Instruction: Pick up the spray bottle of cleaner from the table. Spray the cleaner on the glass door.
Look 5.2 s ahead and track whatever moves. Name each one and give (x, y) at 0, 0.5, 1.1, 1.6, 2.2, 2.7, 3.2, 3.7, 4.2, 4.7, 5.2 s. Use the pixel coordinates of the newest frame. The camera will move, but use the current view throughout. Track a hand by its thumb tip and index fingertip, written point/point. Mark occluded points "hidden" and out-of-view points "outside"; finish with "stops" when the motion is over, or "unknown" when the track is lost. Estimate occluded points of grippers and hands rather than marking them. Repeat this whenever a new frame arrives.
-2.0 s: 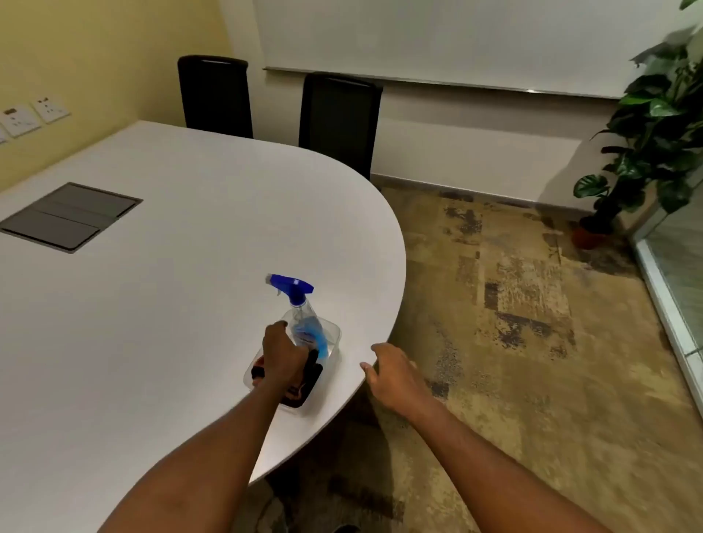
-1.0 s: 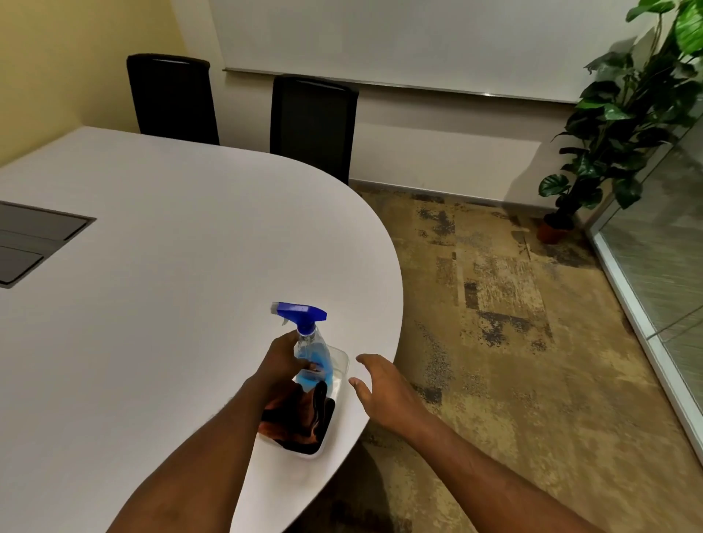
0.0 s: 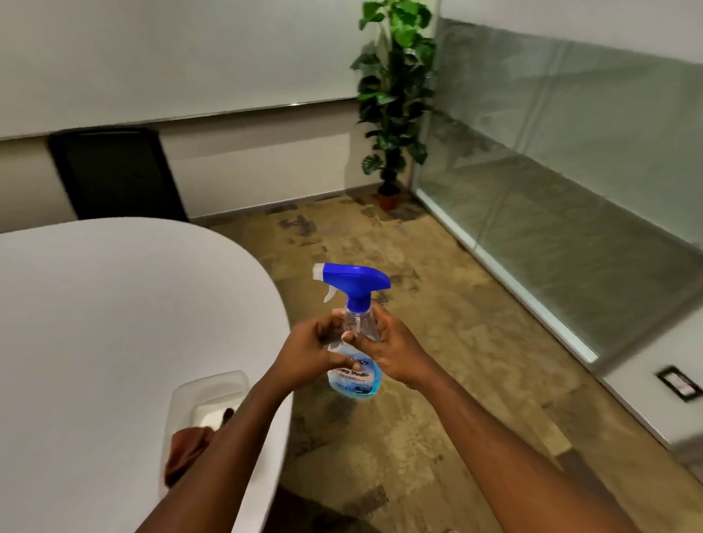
spray bottle with blue nozzle: (356, 334) (654, 391) outside outside hidden hidden hidden hidden hidden hidden hidden
left hand: (358, 368)/(357, 333) (576, 439)/(573, 371) outside outside unknown
right hand: (341, 332)/(342, 310) (638, 378)/(645, 360) outside unknown

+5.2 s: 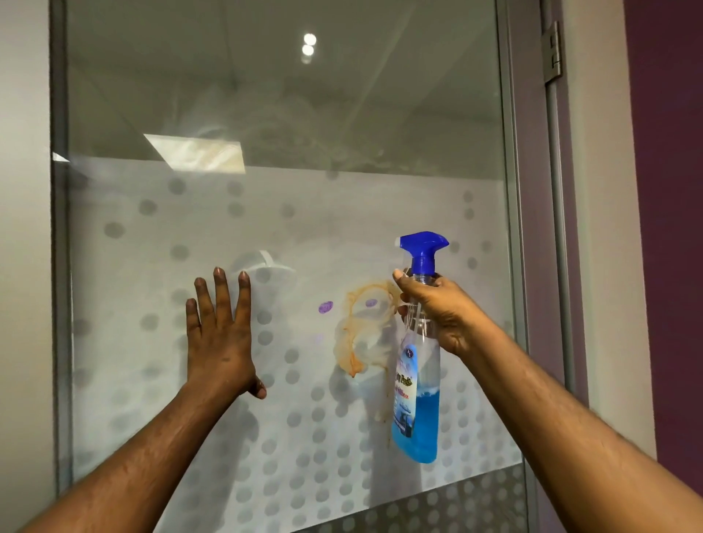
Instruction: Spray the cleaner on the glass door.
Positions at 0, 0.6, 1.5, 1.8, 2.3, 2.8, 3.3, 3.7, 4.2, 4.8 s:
spray bottle with blue nozzle: (418, 348) (413, 375) (399, 365) (406, 379) (415, 412) (415, 415) (398, 395) (397, 400) (391, 404) (418, 433)
left hand: (277, 401)/(230, 274) (279, 399)/(231, 273) (278, 397)/(232, 272) (278, 395)/(232, 273) (258, 414)/(236, 275) (244, 427)/(233, 287) (234, 424)/(227, 287) (234, 426)/(226, 288) (276, 408)/(236, 286) (278, 408)/(235, 286)
right hand: (392, 276)/(399, 281) (387, 308)/(388, 302) (368, 309)/(381, 297) (363, 321)/(370, 303) (372, 355)/(379, 337) (373, 344)/(382, 335) (358, 313)/(371, 319) (355, 324)/(367, 323) (349, 329)/(365, 334) (373, 356)/(382, 352)

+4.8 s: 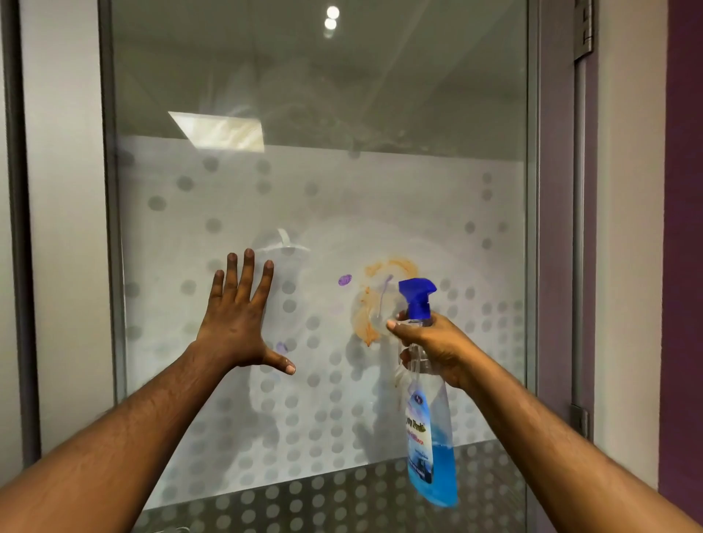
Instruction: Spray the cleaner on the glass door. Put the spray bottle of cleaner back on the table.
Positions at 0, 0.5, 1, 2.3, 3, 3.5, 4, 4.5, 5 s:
spray bottle with blue nozzle: (426, 393) (445, 345) (410, 395) outside hidden hidden hidden hidden hidden
left hand: (302, 364)/(264, 256) (302, 365)/(262, 256) (288, 375)/(262, 256) outside unknown
right hand: (387, 324)/(396, 322) (419, 282)/(428, 286) (369, 339)/(379, 334) outside unknown

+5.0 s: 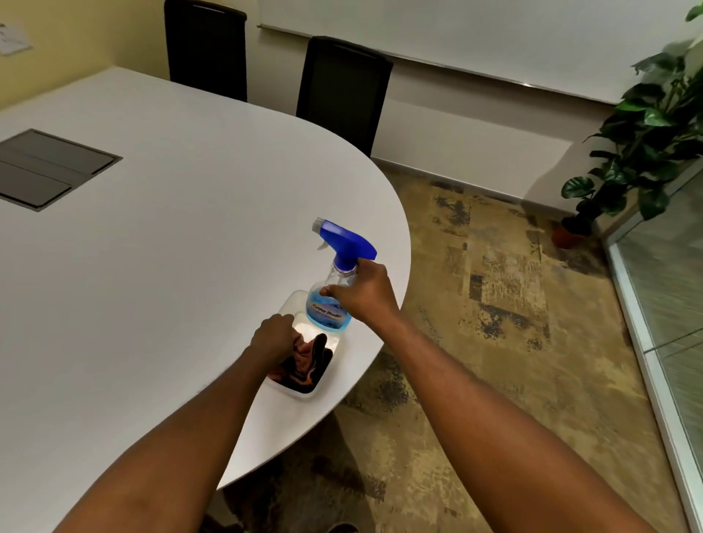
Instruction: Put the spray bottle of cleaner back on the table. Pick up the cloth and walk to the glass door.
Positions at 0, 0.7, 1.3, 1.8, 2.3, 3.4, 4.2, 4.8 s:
spray bottle with blue nozzle: (337, 279) (319, 289) (319, 298) (319, 299) (319, 299) hidden hidden hidden
orange cloth with black trim: (302, 362) (301, 361) (302, 362) (300, 352) (301, 358) outside hidden hidden
left hand: (296, 345)/(290, 322) (300, 332)/(287, 327) (304, 337)/(289, 329) (293, 330)/(281, 321) (292, 354)/(298, 329) outside unknown
right hand: (322, 290)/(339, 280) (307, 293)/(319, 279) (308, 301)/(321, 287) (321, 321)/(355, 297) (341, 367)/(370, 341) outside unknown

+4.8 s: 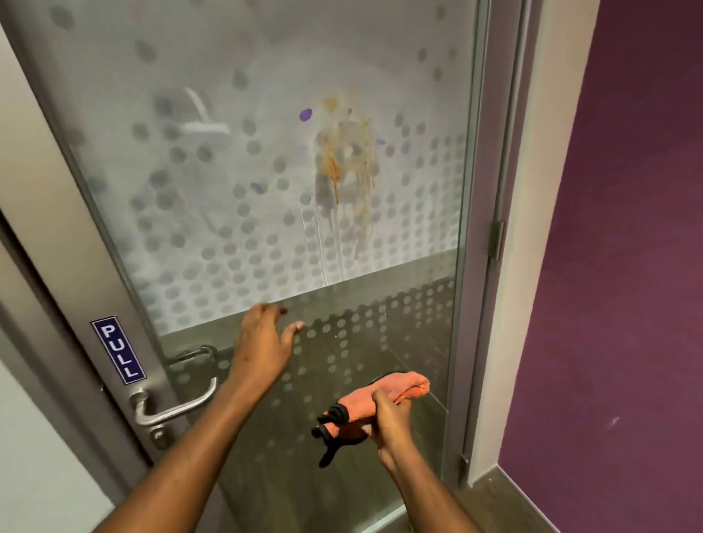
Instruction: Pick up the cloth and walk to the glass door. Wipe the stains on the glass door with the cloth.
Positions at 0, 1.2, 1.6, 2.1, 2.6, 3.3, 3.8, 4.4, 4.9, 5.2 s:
orange cloth with black trim: (369, 407) (371, 315) (366, 285) (353, 279) (330, 300) (338, 214) (347, 266) (343, 265) (304, 248) (299, 217)
left hand: (298, 321)/(283, 309) (269, 213)/(243, 179) (269, 213)/(244, 179) (272, 214)/(244, 179) (264, 212)/(233, 182) (236, 157)/(192, 117) (236, 157)/(195, 117) (233, 156)/(194, 119) stops
right hand: (375, 395)/(383, 389) (371, 307)/(394, 299) (367, 270)/(384, 262) (348, 276)/(362, 270) (335, 290)/(359, 288) (346, 199)/(371, 198) (354, 254)/(363, 253) (312, 269)/(355, 256) (275, 267)/(299, 232) (278, 239)/(288, 207)

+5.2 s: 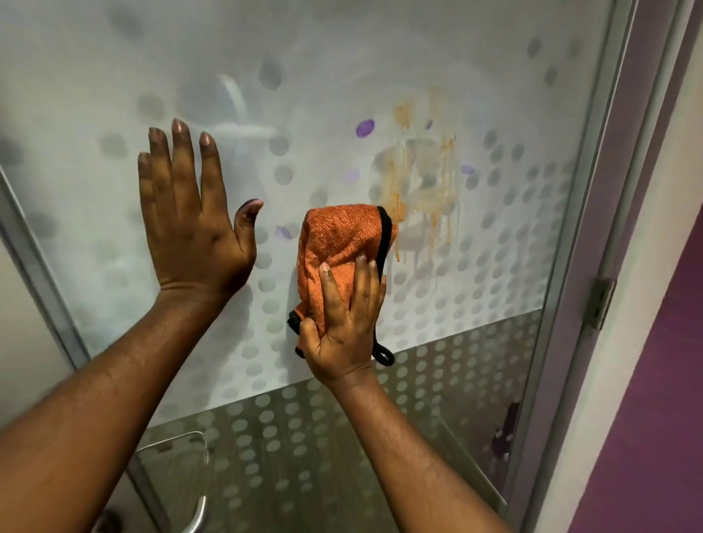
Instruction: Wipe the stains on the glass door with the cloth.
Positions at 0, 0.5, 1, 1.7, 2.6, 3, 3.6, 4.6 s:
orange cloth with black trim: (341, 275) (396, 344) (491, 253) (455, 124) (327, 166) (307, 224) (325, 241) (503, 195)
left hand: (246, 188)/(192, 129) (244, 188)/(192, 129) (251, 191)/(195, 129) (257, 192)/(200, 131) (235, 195)/(182, 137) (215, 196)/(167, 136) (233, 195)/(180, 137) (225, 188)/(176, 141)
right hand: (308, 306)/(327, 261) (375, 355)/(398, 330) (471, 257)/(506, 243) (425, 153)/(439, 112) (295, 192)/(319, 147) (286, 243)/(284, 226) (287, 256)/(286, 220) (508, 178)/(525, 157)

